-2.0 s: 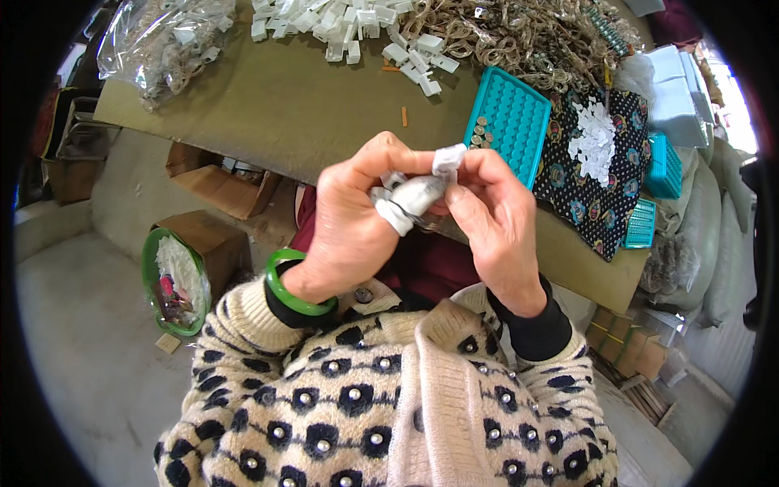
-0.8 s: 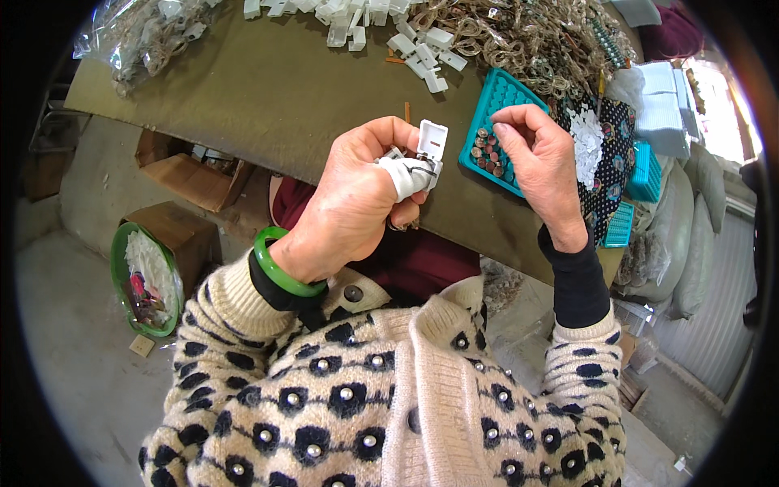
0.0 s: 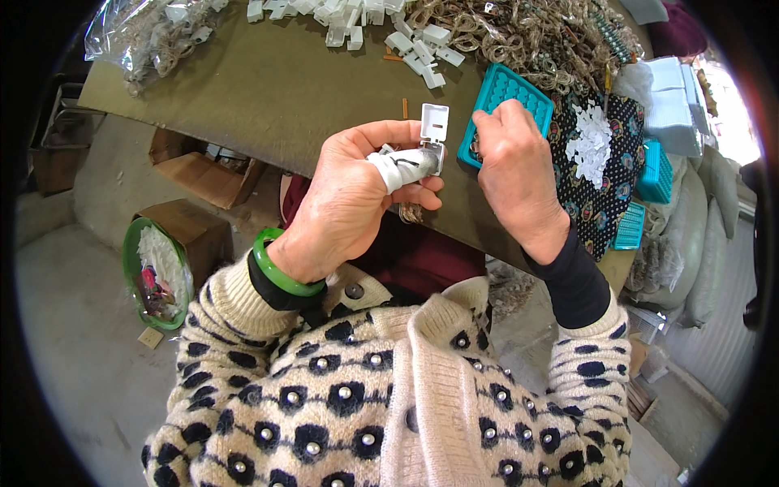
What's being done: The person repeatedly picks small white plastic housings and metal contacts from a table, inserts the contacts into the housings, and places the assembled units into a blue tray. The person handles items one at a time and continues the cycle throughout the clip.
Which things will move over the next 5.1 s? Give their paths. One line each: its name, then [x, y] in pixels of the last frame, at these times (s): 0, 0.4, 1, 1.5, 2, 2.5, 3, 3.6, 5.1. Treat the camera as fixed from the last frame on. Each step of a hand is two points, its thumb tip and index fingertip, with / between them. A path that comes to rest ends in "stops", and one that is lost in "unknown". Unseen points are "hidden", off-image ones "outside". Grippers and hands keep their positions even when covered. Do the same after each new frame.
white hinged battery case with coiled light wire: [433, 134] [438, 137] [440, 140] [443, 136] [459, 139] [474, 147] [470, 141] [465, 137] [480, 141]
silver button cell: hidden hidden hidden [492, 122] [461, 151] [467, 163] [463, 158] [463, 149] [477, 152]
silver button cell: hidden hidden hidden hidden hidden hidden hidden [481, 139] [486, 154]
left hand: [422, 151]/[433, 132] [427, 154]/[436, 133] [430, 156]/[439, 137] [435, 156]/[441, 129] [454, 164]/[455, 135] [462, 171]/[464, 145] [461, 162]/[460, 141] [441, 143]/[454, 129] [448, 152]/[469, 135]
right hand: [487, 139]/[486, 133] [494, 119]/[492, 109] [499, 120]/[498, 112] [501, 120]/[495, 113] [477, 163]/[475, 151] [478, 178]/[482, 165] [467, 188]/[473, 162] [495, 146]/[493, 133] [498, 156]/[501, 151]

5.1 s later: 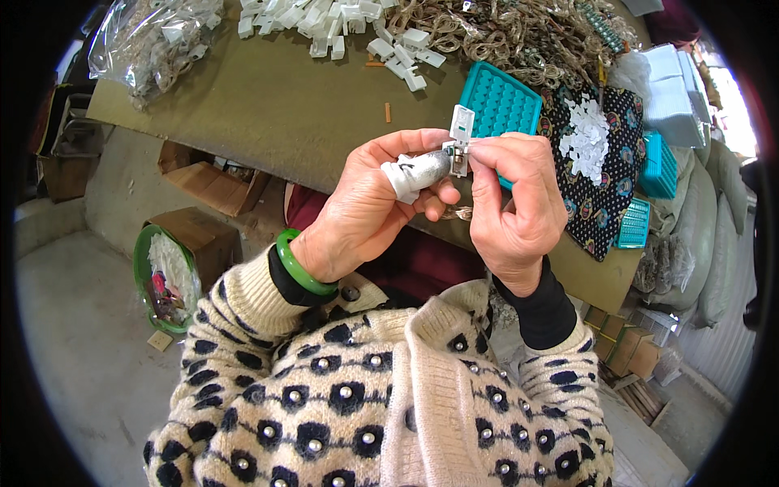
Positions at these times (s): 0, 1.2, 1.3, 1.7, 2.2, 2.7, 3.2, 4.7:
white hinged battery case with coiled light wire: [460, 140] [435, 130] [447, 141] [459, 156] [462, 164] [454, 162] [438, 179] [453, 188]
silver button cell: [464, 152] [446, 163] [444, 164] [452, 174] [461, 175] hidden hidden hidden
left hand: [427, 152]/[449, 135] [416, 155]/[424, 137] [417, 158]/[429, 138] [426, 159]/[443, 145] [438, 162]/[448, 144] [423, 154]/[432, 136] [423, 162]/[426, 161] [431, 174]/[452, 157]
right hand: [479, 153]/[478, 147] [451, 201]/[439, 155] [499, 159]/[490, 113] [474, 139]/[473, 118] [475, 150]/[482, 145] [440, 181]/[447, 149] [431, 181]/[440, 151] [554, 185]/[560, 178]

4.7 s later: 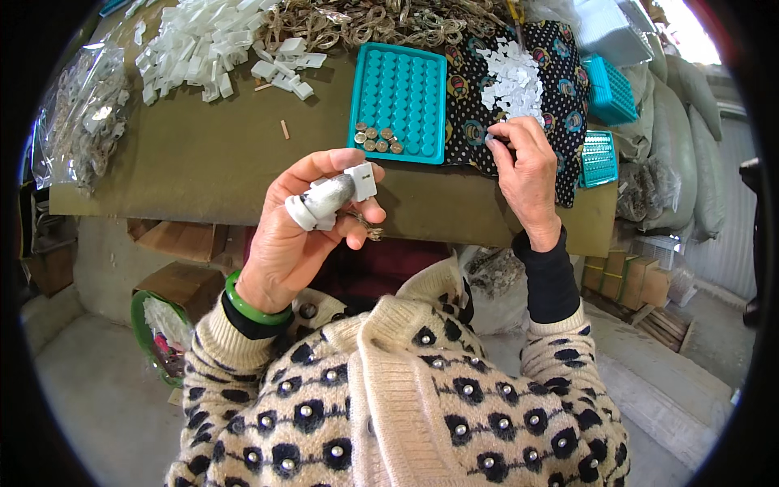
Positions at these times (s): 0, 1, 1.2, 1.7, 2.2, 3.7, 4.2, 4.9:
white hinged battery case with coiled light wire: [362, 183] [354, 177] [356, 178] [378, 185] [183, 116] hidden hidden hidden
small white plastic tab: [489, 138] [371, 169] [368, 172] [383, 180] hidden hidden hidden hidden
left hand: [326, 179]/[357, 151] [319, 172]/[351, 148] [322, 170]/[348, 151] [356, 179]/[370, 171] [185, 106]/[182, 78] [307, 121]/[310, 112] [327, 113]/[332, 106] [329, 111]/[335, 105]
right hand: [493, 142]/[496, 133] [372, 172]/[377, 164] [373, 175]/[379, 167] [403, 183]/[395, 178] [412, 203]/[415, 201] outside outside outside

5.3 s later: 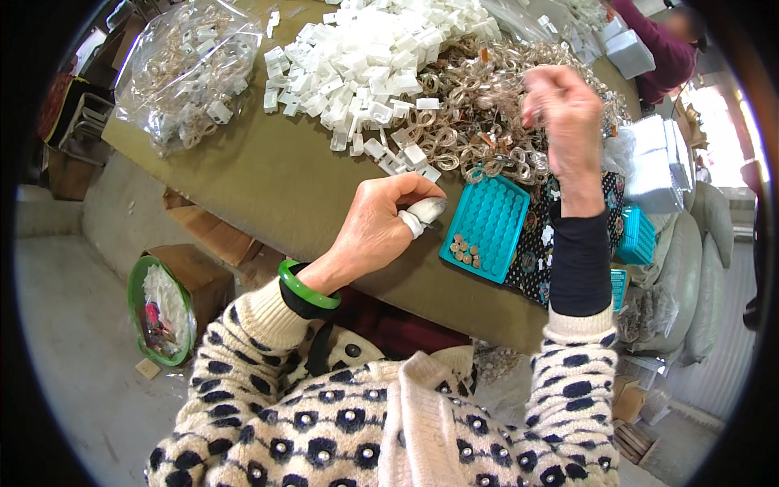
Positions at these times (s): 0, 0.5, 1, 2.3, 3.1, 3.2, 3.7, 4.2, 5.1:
coiled light wire with metal contact: [517, 103] [515, 124] [588, 143] [445, 243] [433, 258] [435, 260] [424, 267] [438, 264] [446, 245]
white hinged plastic housing: hidden hidden hidden hidden hidden hidden [403, 187] [406, 178] [420, 219]
left hand: [435, 205]/[438, 199] [432, 207]/[437, 202] [433, 209]/[436, 206] [421, 248]/[429, 230] [405, 244]/[417, 263] [418, 252]/[427, 262] [394, 254]/[405, 267] [393, 187]/[399, 175] [408, 213]/[414, 185]
right hand: [542, 73]/[535, 73] [529, 90]/[527, 94] [587, 107]/[573, 101] [445, 245]/[449, 241] [442, 267]/[443, 265] [444, 268]/[448, 268] [438, 277]/[439, 267] [438, 261]/[439, 253] [450, 246]/[452, 236]

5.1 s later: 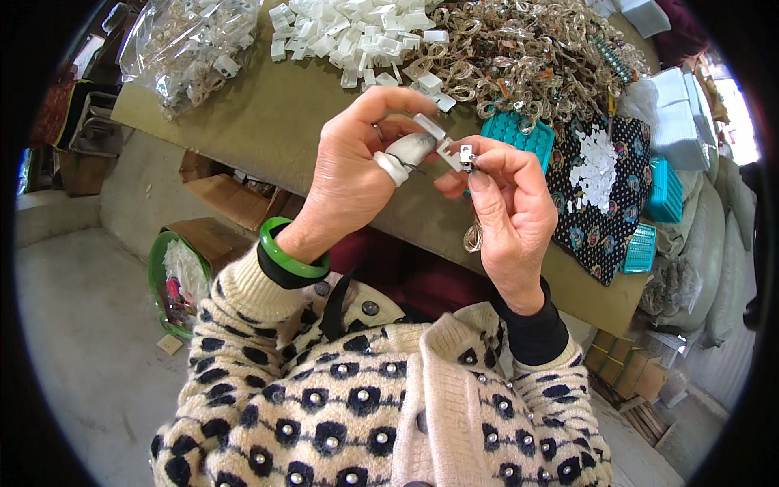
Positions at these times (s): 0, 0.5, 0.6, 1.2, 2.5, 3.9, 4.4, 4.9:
coiled light wire with metal contact: [470, 170] [459, 176] [456, 179] [457, 185] [430, 164] [428, 207] [437, 192] [427, 236]
white hinged plastic housing: [439, 141] [427, 148] [428, 152] [445, 164] [422, 149] [437, 192] [445, 173] [453, 170]
left hand: [426, 140]/[430, 111] [422, 171]/[439, 134] [425, 175]/[441, 140] [431, 194]/[437, 155] [408, 159]/[422, 134] [435, 206]/[435, 198] [434, 191]/[444, 174] [443, 194]/[451, 164]
right hand: [474, 173]/[476, 161] [468, 187]/[470, 176] [464, 188]/[467, 177] [468, 190]/[469, 187] [446, 188]/[462, 173] [505, 197]/[506, 188] [528, 179]/[527, 169] [517, 183]/[510, 167]

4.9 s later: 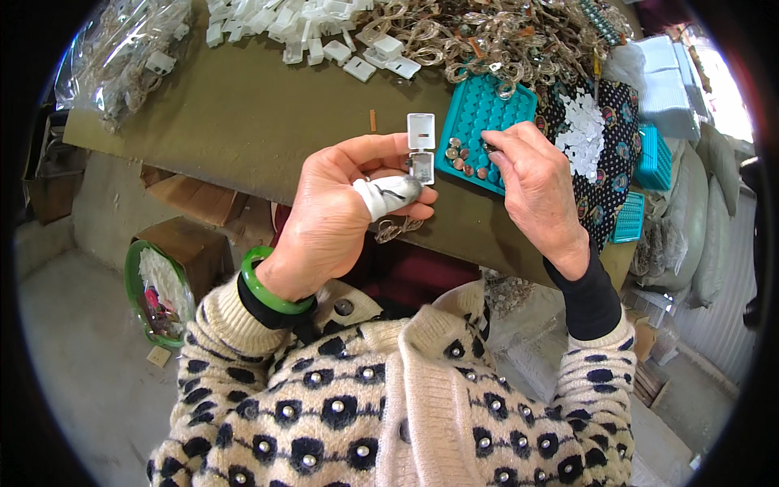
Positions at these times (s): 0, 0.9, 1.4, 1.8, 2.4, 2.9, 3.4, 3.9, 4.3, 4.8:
coiled light wire with metal contact: [397, 226] [391, 235] [399, 244] [400, 246] [418, 249] [409, 255] [404, 255] [431, 240] [429, 259] [448, 267]
white hinged plastic housing: [421, 149] [425, 154] [441, 162] [445, 166] [448, 160] [443, 158] [440, 164] [448, 173] [460, 192] [454, 212]
silver button cell: [488, 146] [425, 170] [440, 178] [443, 176] [446, 174] [440, 174] [442, 181] [444, 188] [455, 197] hidden
silver button cell: hidden hidden hidden hidden [479, 174] [459, 170] [439, 185] [443, 202] [452, 211] hidden
left hand: [411, 176]/[419, 139] [418, 185]/[421, 151] [427, 194]/[433, 156] [431, 191]/[433, 167] [418, 171]/[439, 147] [415, 176]/[433, 148] [411, 184]/[423, 164] [420, 187]/[430, 169] [425, 195]/[439, 178] [429, 197]/[429, 186]
right hand: [497, 155]/[488, 137] [434, 180]/[438, 164] [452, 182]/[460, 171] [470, 188]/[471, 175] [483, 181]/[489, 166] [458, 173]/[470, 160] [442, 190]/[450, 176] [454, 172]/[454, 127] [472, 180]/[481, 166] [433, 216]/[446, 180]

